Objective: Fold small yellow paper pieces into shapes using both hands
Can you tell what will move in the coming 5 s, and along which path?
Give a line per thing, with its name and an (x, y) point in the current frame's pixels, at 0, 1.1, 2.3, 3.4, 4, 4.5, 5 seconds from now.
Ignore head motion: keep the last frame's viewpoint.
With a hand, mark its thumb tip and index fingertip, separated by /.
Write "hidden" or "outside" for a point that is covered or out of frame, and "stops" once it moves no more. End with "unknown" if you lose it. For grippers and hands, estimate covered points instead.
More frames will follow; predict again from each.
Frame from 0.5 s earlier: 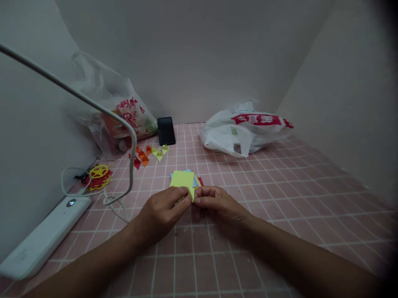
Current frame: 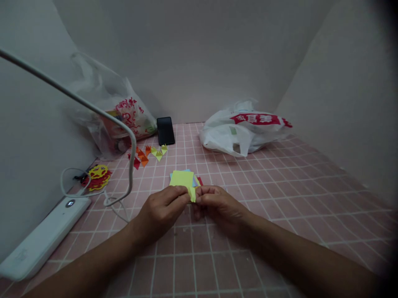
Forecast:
small folded yellow paper piece: (192, 195) (189, 193) (194, 213) (193, 212) (188, 196) stops
left hand: (184, 201)/(192, 199) (184, 189)/(179, 189) (192, 202)/(190, 203) (187, 200)/(189, 202) (183, 192)/(183, 195) (186, 199)/(186, 202) (182, 193)/(182, 198)
right hand: (196, 203)/(198, 204) (193, 191)/(198, 199) (187, 205)/(196, 204) (187, 204)/(195, 203) (194, 202)/(193, 205) (197, 199)/(200, 204) (194, 197)/(198, 193)

